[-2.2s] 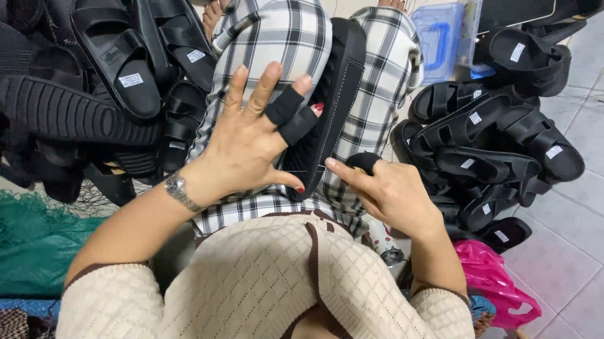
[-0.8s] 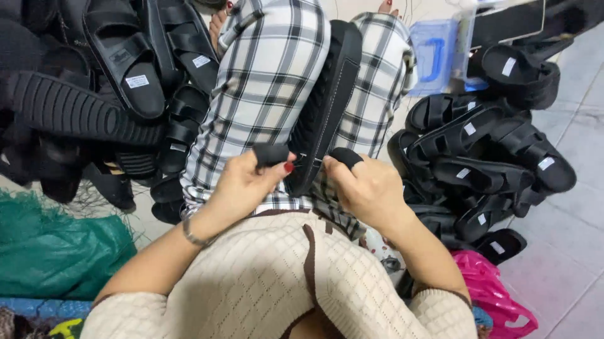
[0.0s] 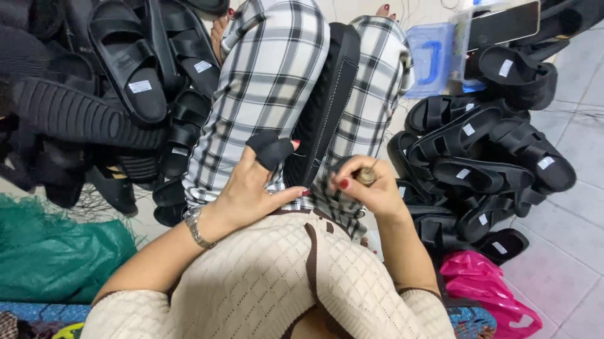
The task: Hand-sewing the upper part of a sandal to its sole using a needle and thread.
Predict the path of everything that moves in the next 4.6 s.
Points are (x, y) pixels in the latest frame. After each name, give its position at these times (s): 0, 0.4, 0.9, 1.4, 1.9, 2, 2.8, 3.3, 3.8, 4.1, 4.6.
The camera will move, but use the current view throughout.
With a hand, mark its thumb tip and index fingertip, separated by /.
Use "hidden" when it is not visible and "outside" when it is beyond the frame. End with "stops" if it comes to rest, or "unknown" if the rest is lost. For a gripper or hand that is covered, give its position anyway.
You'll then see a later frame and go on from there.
black sandal with white stitching: (325, 108) (329, 109) (331, 111) (331, 111) (331, 111) (331, 111) (327, 126) (319, 144) (325, 124) (324, 123) (328, 119)
wooden-handled sewing awl: (364, 176) (388, 169) (337, 184) (362, 178) (385, 163) (383, 159) (332, 154) (401, 188) (355, 175) (354, 173) (338, 173)
thin white thread: (308, 160) (317, 161) (302, 164) (322, 161) (330, 162) (331, 161) (302, 168) (299, 182) (304, 172) (302, 170) (296, 168)
left hand: (306, 190)/(299, 141) (306, 182)/(301, 145) (288, 171)/(277, 145) (285, 175)/(261, 188) (317, 173)/(280, 171) (318, 174)/(282, 180) (320, 202)/(288, 190) (98, 116)/(85, 146) (300, 201)/(318, 118) (298, 195)/(317, 116) (298, 191)/(320, 117)
right hand: (333, 180)/(335, 177) (378, 173)/(373, 159) (345, 183)/(336, 164) (355, 177)/(353, 146) (357, 161)/(359, 165) (353, 154)/(356, 160) (316, 148)/(356, 93) (390, 187)/(388, 166) (354, 191)/(330, 167) (356, 188)/(329, 164) (346, 186)/(325, 159)

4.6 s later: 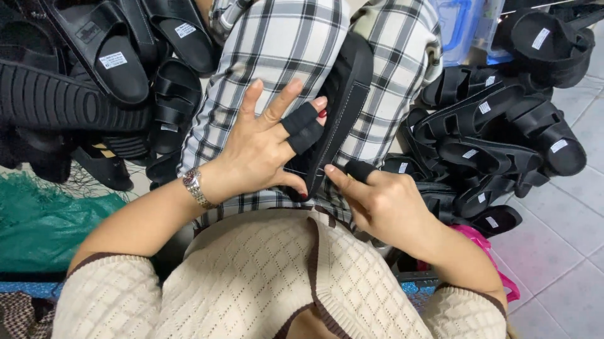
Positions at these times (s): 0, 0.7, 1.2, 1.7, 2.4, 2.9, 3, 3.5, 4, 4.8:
black sandal with white stitching: (335, 115) (331, 122) (331, 122) (333, 127) stops
wooden-handled sewing awl: (345, 181) (332, 179) (338, 180) (378, 216) (357, 187) (338, 188) (338, 184) (338, 178) (334, 180) (365, 201)
thin white thread: (298, 172) (304, 168) (301, 169) (313, 188) (307, 182) (305, 181) (302, 181) (306, 178) (307, 172) (318, 182)
left hand: (300, 194)/(327, 118) (296, 183)/(297, 163) (287, 170)/(293, 156) (321, 200)/(309, 163) (303, 207)/(319, 129) (306, 203)/(323, 129) (308, 198)/(302, 145) (301, 187)/(289, 164) (299, 184)/(302, 167) (317, 207)/(312, 150)
right hand: (354, 195)/(332, 166) (338, 184)/(335, 175) (340, 181)/(332, 171) (377, 216)/(355, 191) (361, 199)/(338, 176) (347, 197)/(334, 170) (340, 187)/(337, 170) (341, 183)/(338, 172) (340, 186)/(335, 174) (333, 196)/(335, 193)

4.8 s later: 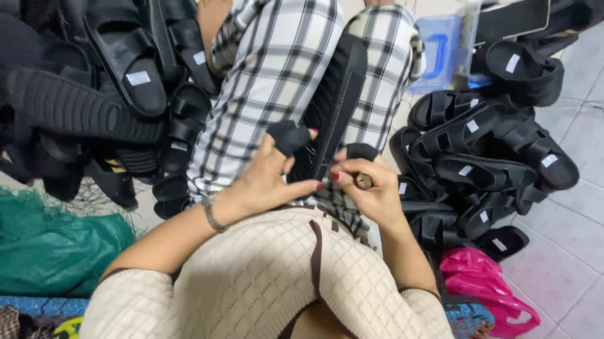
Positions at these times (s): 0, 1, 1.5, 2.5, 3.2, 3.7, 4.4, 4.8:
wooden-handled sewing awl: (363, 180) (526, 170) (382, 170) (364, 162) (348, 159) (344, 156) (344, 153) (368, 186)
thin white thread: (319, 162) (318, 154) (335, 161) (316, 154) (311, 151) (314, 162) (311, 146) (333, 158)
left hand: (318, 186)/(312, 129) (193, 114)/(190, 89) (312, 168)/(302, 160) (290, 159)/(293, 86) (322, 173)/(335, 102) (296, 174)/(302, 164) (305, 147)/(306, 132) (321, 176)/(311, 155)
right hand: (333, 177)/(335, 173) (504, 151)/(518, 138) (357, 172)/(351, 177) (359, 172)/(342, 148) (347, 164)/(336, 144) (346, 165)/(351, 161) (351, 156)/(343, 145) (371, 185)/(359, 162)

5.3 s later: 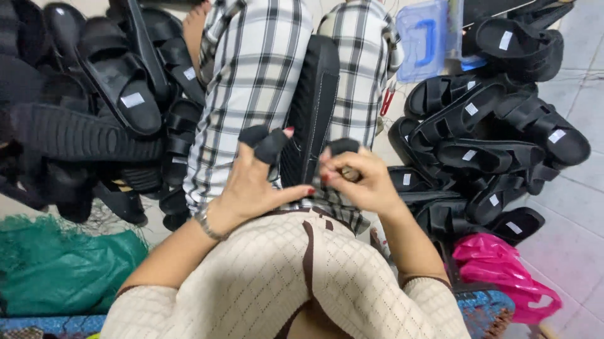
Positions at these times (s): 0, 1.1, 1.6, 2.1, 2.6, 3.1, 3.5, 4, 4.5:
black sandal with white stitching: (311, 113) (319, 116) (319, 116) (319, 116) (317, 125) (311, 97) (315, 106) (336, 72) (327, 78)
wooden-handled sewing awl: (349, 173) (496, 144) (371, 153) (365, 124) (351, 124) (315, 119) (319, 131) (515, 106) (365, 104)
thin white thread: (307, 154) (316, 152) (315, 152) (318, 135) (303, 146) (297, 133) (295, 142) (317, 112) (308, 113)
left hand: (310, 190)/(290, 131) (165, 118)/(150, 130) (280, 174)/(295, 161) (297, 175)/(270, 185) (283, 181)/(264, 192) (307, 169)/(282, 161) (313, 178)/(282, 168) (145, 62)/(109, 47) (303, 141)/(320, 40)
right hand: (332, 176)/(328, 171) (486, 128)/(495, 111) (341, 160)/(339, 165) (343, 112)/(340, 122) (330, 114)/(343, 104) (302, 118)/(337, 48) (305, 126)/(330, 71) (491, 106)/(512, 68) (365, 119)/(339, 94)

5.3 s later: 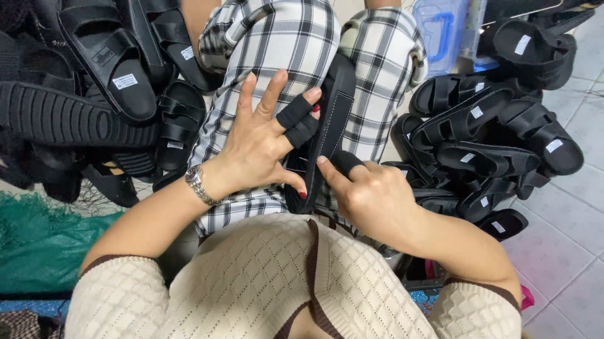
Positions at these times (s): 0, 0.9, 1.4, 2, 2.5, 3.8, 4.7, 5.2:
wooden-handled sewing awl: (342, 177) (342, 181) (344, 187) (388, 205) (514, 187) (366, 173) (351, 173) (338, 166)
thin white thread: (298, 171) (311, 174) (313, 175) (329, 174) (333, 174) (305, 166) (304, 166) (302, 171)
left hand: (300, 193)/(323, 112) (315, 196)/(303, 171) (313, 199)/(301, 173) (320, 205)/(311, 139) (215, 132)/(199, 135) (200, 120)/(176, 74) (313, 193)/(326, 116) (284, 188)/(292, 176)
right hand: (346, 189)/(325, 157) (347, 185)/(331, 167) (358, 193)/(333, 170) (371, 216)/(363, 214) (493, 156)/(492, 149) (361, 181)/(343, 160) (359, 189)/(335, 158) (340, 170)/(335, 162)

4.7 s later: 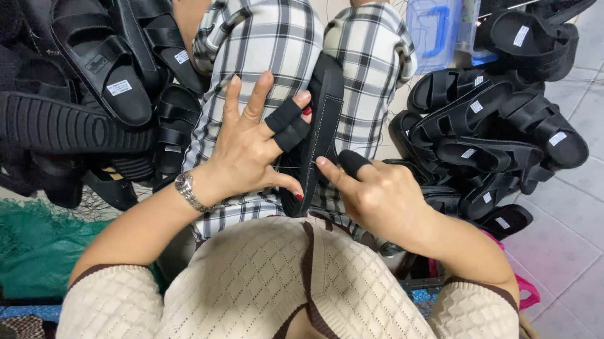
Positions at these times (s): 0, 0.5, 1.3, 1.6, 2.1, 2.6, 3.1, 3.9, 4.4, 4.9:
wooden-handled sewing awl: (342, 172) (327, 166) (368, 190) (353, 192) (346, 195) (523, 165) (382, 171) (421, 125) (382, 116) (395, 142)
thin white thread: (294, 167) (291, 172) (310, 166) (306, 167) (317, 168) (307, 165) (319, 168) (298, 148) (227, 136) (179, 128)
left hand: (305, 193)/(314, 115) (273, 190)/(281, 177) (300, 197)/(285, 141) (309, 196)/(297, 138) (296, 170)/(294, 152) (160, 127)/(155, 100) (290, 195)/(303, 173) (222, 208)/(211, 207) unknown
right hand: (350, 188)/(324, 158) (329, 170)/(325, 161) (343, 192)/(342, 179) (329, 200)/(332, 196) (343, 189)/(334, 168) (501, 144)/(514, 128) (348, 184)/(348, 187) (396, 118)/(393, 117) (376, 125)/(381, 119) (392, 144)/(375, 121)

